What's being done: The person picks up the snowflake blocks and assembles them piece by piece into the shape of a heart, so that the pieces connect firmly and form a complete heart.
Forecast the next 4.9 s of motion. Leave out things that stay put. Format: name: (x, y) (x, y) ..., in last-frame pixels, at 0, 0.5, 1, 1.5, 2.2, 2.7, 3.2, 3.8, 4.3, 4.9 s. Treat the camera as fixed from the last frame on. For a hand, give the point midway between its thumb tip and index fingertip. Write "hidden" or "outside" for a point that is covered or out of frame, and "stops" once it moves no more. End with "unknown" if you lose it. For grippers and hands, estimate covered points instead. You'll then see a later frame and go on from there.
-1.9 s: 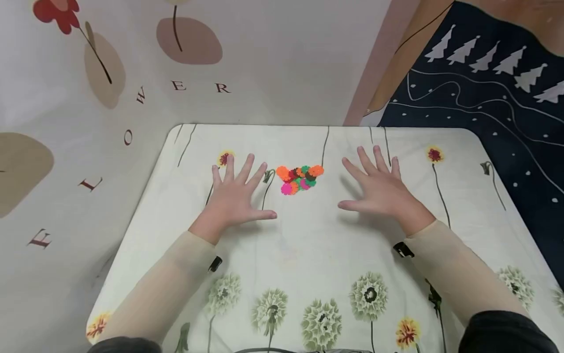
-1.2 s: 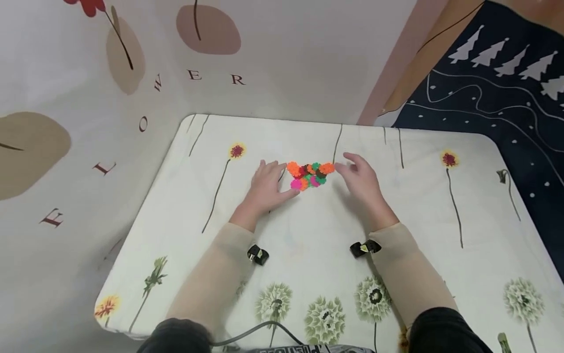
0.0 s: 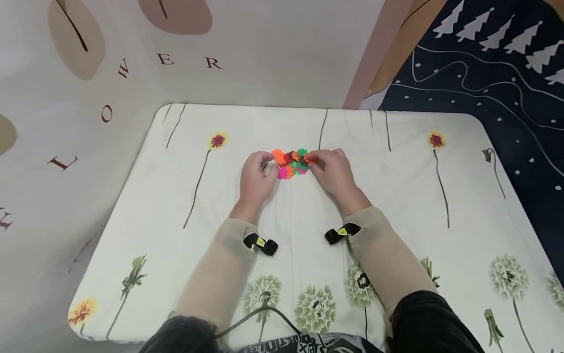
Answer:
orange snowflake block: (311, 159) (311, 159) (312, 156) (311, 155) (302, 162) (301, 165) (299, 168) (299, 174) (290, 155) (290, 155)
orange snowflake block: hidden hidden hidden (281, 160) (292, 166) (291, 168) (291, 169) (293, 174) (281, 158) (282, 158)
left hand: (267, 161) (270, 164) (272, 163) (278, 161) (285, 168) (280, 167) (282, 168) (283, 173) (270, 157) (271, 158)
right hand: (300, 161) (299, 159) (303, 156) (301, 154) (292, 165) (292, 164) (292, 168) (292, 172) (288, 167) (281, 169)

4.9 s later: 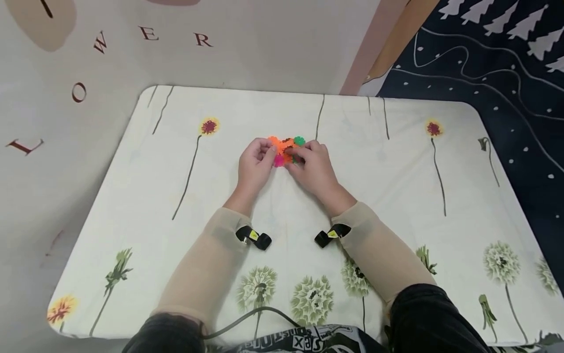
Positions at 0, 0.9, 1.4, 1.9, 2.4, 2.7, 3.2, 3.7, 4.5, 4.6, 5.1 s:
orange snowflake block: (287, 143) (288, 144) (287, 144) (287, 145) (288, 145) (288, 146) (287, 148) (287, 150) (289, 152) (289, 154) (286, 163)
orange snowflake block: (279, 147) (280, 148) (279, 147) (280, 148) (280, 147) (280, 148) (281, 149) (282, 152) (286, 155) (288, 161) (283, 172)
orange snowflake block: hidden (291, 154) (297, 148) (299, 141) (300, 142) (299, 142) (298, 143) (296, 144) (295, 144) (294, 144) (287, 152)
left hand: (267, 147) (268, 147) (267, 146) (268, 145) (267, 146) (269, 147) (270, 149) (271, 154) (275, 155) stops
right hand: (277, 158) (279, 156) (289, 146) (294, 140) (294, 141) (293, 141) (293, 142) (291, 144) (290, 139) (289, 140) (282, 147)

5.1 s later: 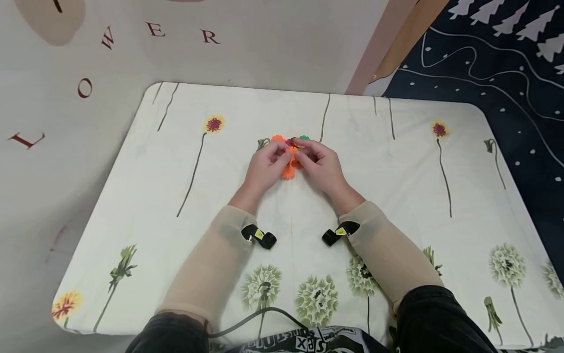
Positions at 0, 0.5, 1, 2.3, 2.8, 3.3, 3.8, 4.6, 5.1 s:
orange snowflake block: (292, 162) (288, 161) (288, 161) (281, 157) (281, 157) (287, 162) (293, 167) (287, 165) (288, 167)
orange snowflake block: (298, 161) (298, 161) (300, 158) (303, 147) (301, 149) (299, 147) (297, 151) (296, 156) (296, 157)
right hand: (288, 146) (290, 156) (289, 156) (295, 145) (293, 147) (291, 149) (292, 152) (289, 156) (288, 159)

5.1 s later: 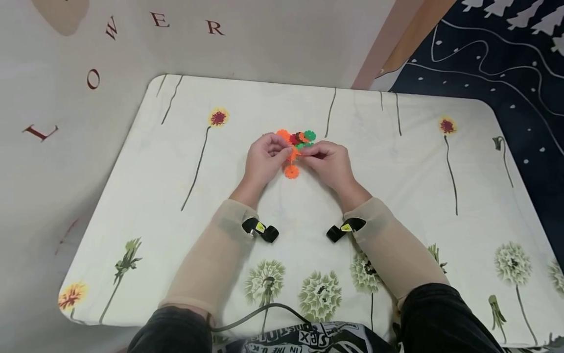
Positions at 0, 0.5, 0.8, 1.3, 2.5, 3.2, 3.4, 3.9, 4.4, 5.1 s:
orange snowflake block: (293, 163) (292, 165) (294, 162) (300, 153) (290, 153) stops
orange snowflake block: (292, 172) (291, 174) (293, 171) (300, 162) (289, 162) stops
orange snowflake block: (294, 154) (294, 156) (296, 152) (299, 142) (290, 141) stops
orange snowflake block: (300, 153) (300, 154) (301, 151) (307, 142) (300, 142) stops
right hand: (293, 155) (293, 157) (293, 152) (300, 141) (298, 145) (293, 151) (295, 151) (303, 138) stops

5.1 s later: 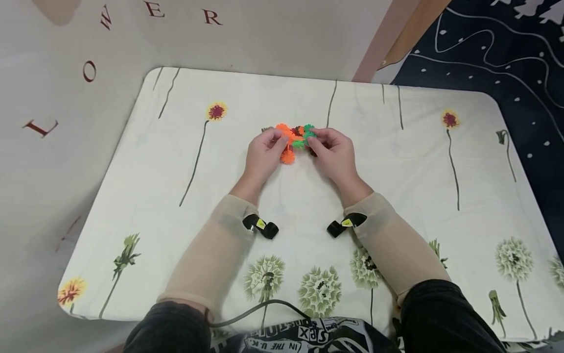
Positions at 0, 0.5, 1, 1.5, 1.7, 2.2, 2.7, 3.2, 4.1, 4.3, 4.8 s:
orange snowflake block: (288, 156) (287, 158) (289, 158) (283, 142) (282, 141) (279, 140) (280, 141) (282, 143) (284, 147) (284, 147) (280, 146)
orange snowflake block: (298, 138) (297, 140) (299, 139) (294, 141) (293, 142) (290, 141) (291, 142) stops
brown snowflake block: hidden hidden hidden hidden hidden (314, 143) (314, 139) (312, 137) (309, 139) (305, 133) (305, 136)
left hand: (280, 139) (280, 140) (281, 138) (289, 139) (287, 139) (286, 139) (287, 140) (288, 144) (290, 148) (290, 148) (287, 144)

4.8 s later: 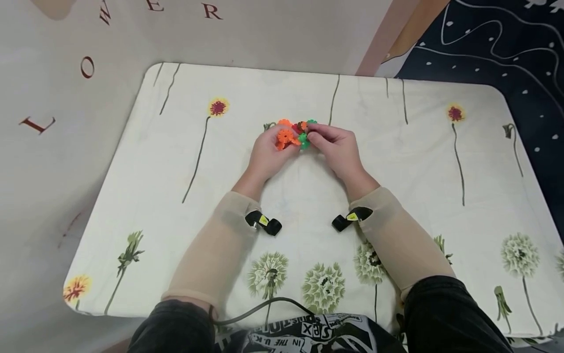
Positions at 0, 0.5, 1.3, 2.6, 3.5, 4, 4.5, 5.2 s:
orange snowflake block: (282, 142) (282, 144) (281, 142) hidden (291, 148) (293, 149) (297, 152) (298, 153)
green snowflake block: (304, 140) (303, 142) (307, 141) (288, 132) (281, 127) (286, 130) (291, 132) (293, 133)
brown snowflake block: (308, 131) (307, 135) (312, 132) (296, 125) (292, 120) (297, 125) (302, 128) (305, 131)
green snowflake block: hidden hidden hidden (320, 137) (323, 129) (325, 120) (320, 124) (314, 125)
left hand: (290, 140) (290, 143) (289, 133) (286, 132) (284, 123) (290, 126) (295, 130) (296, 132)
right hand: (300, 129) (300, 135) (306, 127) (305, 137) (315, 125) (319, 119) (313, 122) (309, 124)

